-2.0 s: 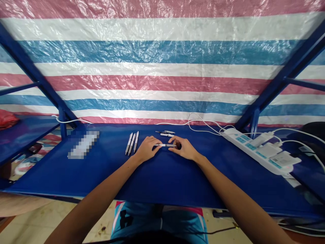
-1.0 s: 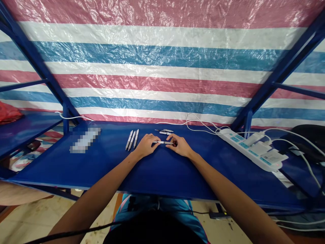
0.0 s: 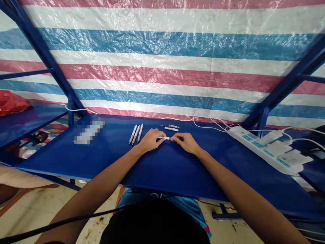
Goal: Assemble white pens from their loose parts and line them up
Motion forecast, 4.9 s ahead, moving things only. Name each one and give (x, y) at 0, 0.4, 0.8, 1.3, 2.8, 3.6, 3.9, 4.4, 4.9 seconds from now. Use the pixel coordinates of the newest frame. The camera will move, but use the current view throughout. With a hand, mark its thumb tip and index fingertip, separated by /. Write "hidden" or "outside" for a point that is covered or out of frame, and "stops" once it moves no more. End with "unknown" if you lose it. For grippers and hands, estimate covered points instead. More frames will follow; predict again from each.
right hand: (170, 137)/(171, 143) (171, 138)/(167, 135) (171, 135)/(171, 140) (171, 136)/(174, 138) (171, 136)/(172, 140) (170, 139)/(172, 141) (171, 137)/(173, 144) (170, 138)/(174, 145) (170, 138)/(172, 140)

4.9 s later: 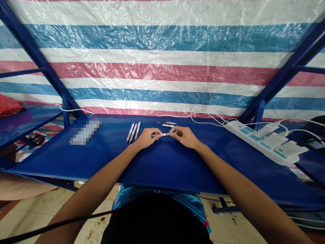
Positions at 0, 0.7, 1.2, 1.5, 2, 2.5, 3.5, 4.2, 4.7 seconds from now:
white pen with grey grip: (166, 134) (166, 134) (166, 134) (166, 135) (166, 135) (165, 135) (166, 135) (164, 134) (159, 126)
left hand: (162, 135)/(162, 137) (163, 134)/(162, 138) (163, 135)/(163, 138) (164, 136)/(163, 139) (164, 135)/(162, 138) (163, 135)/(163, 138) (163, 135)/(163, 138) (160, 135)/(160, 138) (156, 125)/(154, 122)

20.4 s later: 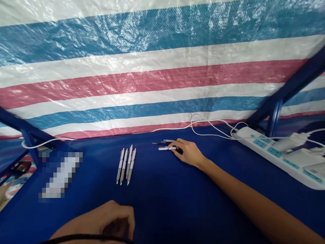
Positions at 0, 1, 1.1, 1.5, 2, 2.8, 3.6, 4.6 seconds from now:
thin pen ink refill: (161, 143) (161, 143) (161, 143) (166, 144) (166, 144) (167, 146) stops
left hand: outside/(128, 243) (163, 154)/(162, 140) (163, 154)/(162, 141) (162, 154)/(163, 142) (161, 154)/(162, 142) (162, 154)/(163, 140) (148, 149)/(158, 140) (151, 148)/(152, 149)
right hand: (172, 149)/(167, 146) (172, 151)/(167, 145) (172, 151)/(166, 144) (174, 150)/(166, 143) (174, 150)/(167, 145) (174, 151)/(170, 149) (179, 148)/(176, 150) (181, 148)/(180, 150)

